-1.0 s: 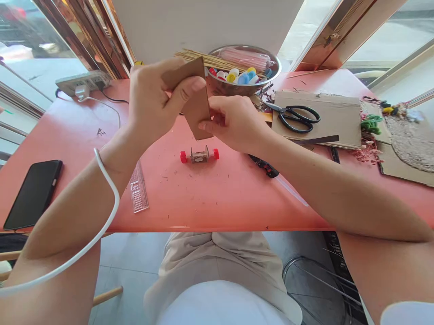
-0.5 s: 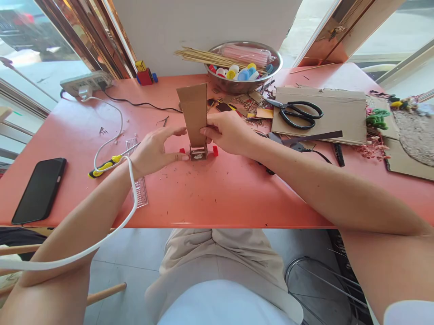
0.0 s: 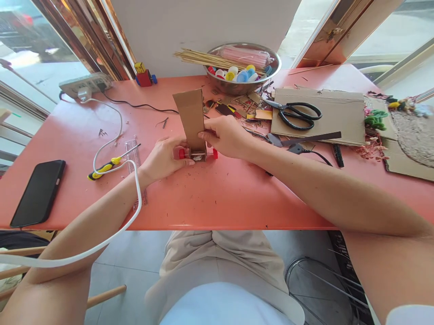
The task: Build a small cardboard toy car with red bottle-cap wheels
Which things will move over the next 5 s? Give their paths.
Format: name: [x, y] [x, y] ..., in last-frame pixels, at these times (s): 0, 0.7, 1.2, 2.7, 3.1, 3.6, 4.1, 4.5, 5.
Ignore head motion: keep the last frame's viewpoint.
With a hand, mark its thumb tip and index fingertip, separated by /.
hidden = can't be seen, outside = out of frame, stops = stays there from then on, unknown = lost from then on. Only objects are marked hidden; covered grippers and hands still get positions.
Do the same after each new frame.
cardboard strip with one red side: [192, 118] [191, 122] [194, 125] [167, 97] [181, 87] [186, 84] [185, 76] [183, 71] [190, 75]
black scissors: [292, 112] [292, 112] [292, 112] hidden [266, 146] [249, 147] [248, 146] [249, 144] [254, 148]
left hand: [193, 161]/[196, 145] [193, 160]/[193, 148] [192, 162]/[192, 150] [201, 120]/[190, 118] [225, 116]/[208, 105] [236, 123]/[213, 112] [243, 120]/[217, 108] [244, 116]/[215, 103] [248, 120]/[220, 96]

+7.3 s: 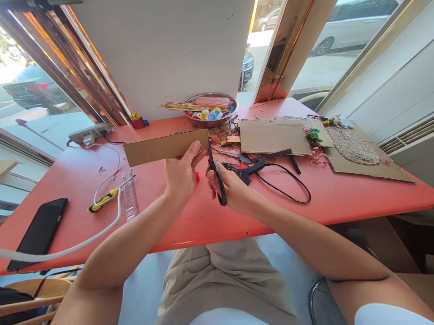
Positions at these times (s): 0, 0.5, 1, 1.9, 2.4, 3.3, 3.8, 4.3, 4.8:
cardboard strip with one red side: [166, 147] [167, 147] [169, 152] [172, 152] [146, 129] [176, 150] [180, 151] [181, 154] [181, 157]
cardboard axle assembly with red bottle-cap wheels: [197, 178] [197, 178] [197, 178] [197, 178] [197, 178] [197, 178] [181, 180] stops
black scissors: [216, 172] [215, 172] [215, 173] [216, 170] [272, 133] [273, 145] stops
left hand: [204, 139]/[187, 141] [205, 139]/[188, 142] [210, 145]/[192, 147] [213, 147]/[194, 152] [176, 154]/[165, 140] [180, 169]/[178, 171] [179, 166]/[178, 175] [181, 167]/[178, 176] [186, 190]/[192, 173]
right hand: [195, 165]/[211, 179] [196, 168]/[212, 180] [195, 168]/[214, 180] [190, 167]/[211, 182] [252, 139]/[278, 141] [193, 181]/[188, 166] [192, 181]/[185, 167] [192, 181]/[184, 167] [190, 181]/[184, 173]

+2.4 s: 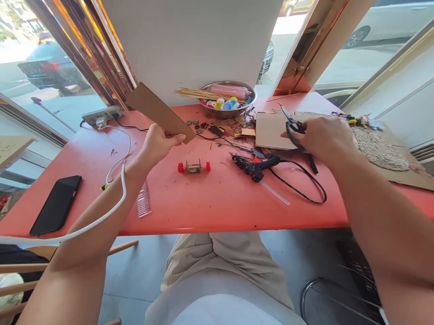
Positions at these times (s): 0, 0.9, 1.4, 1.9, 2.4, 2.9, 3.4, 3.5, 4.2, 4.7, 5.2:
cardboard strip with one red side: [161, 113] [188, 138] [192, 139] [193, 142] [192, 145] [192, 144] [191, 144] [191, 143] [201, 116] [201, 119] [197, 120]
black scissors: [293, 126] [292, 139] stops
left hand: [189, 141]/[178, 126] [191, 158]/[189, 159] [190, 154]/[188, 164] [192, 155]/[187, 165] [196, 179]/[202, 162] [196, 176]/[198, 163] [194, 175]/[199, 165] [194, 175]/[199, 165] [194, 150]/[191, 147] [196, 151]/[191, 150] [194, 153]/[188, 151]
right hand: [268, 133]/[298, 136] [203, 171]/[199, 156] [201, 170]/[194, 157] [201, 171]/[195, 156] [199, 171]/[194, 162] [200, 171]/[193, 161] [200, 161]/[193, 157] [198, 159]/[193, 160] [199, 148]/[197, 151] [196, 153]/[196, 150] [197, 153]/[200, 151]

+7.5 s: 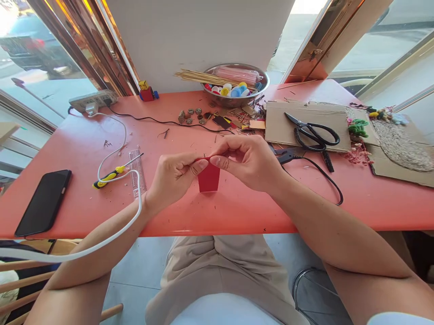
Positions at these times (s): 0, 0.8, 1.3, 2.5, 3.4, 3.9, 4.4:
cardboard strip with one red side: [208, 173] [205, 184] [203, 172] [204, 151] [205, 157] [204, 149] [203, 154]
left hand: [219, 158]/[193, 179] [213, 162]/[215, 172] [205, 144]/[206, 158] [192, 171]/[195, 145] [194, 169]/[192, 160] [194, 169]/[197, 155] [198, 167]/[194, 162]
right hand: [198, 162]/[212, 166] [211, 157]/[214, 162] [206, 154]/[199, 143] [203, 148]/[194, 152] [207, 156]/[193, 160] [207, 149]/[207, 155] [205, 152]/[206, 163]

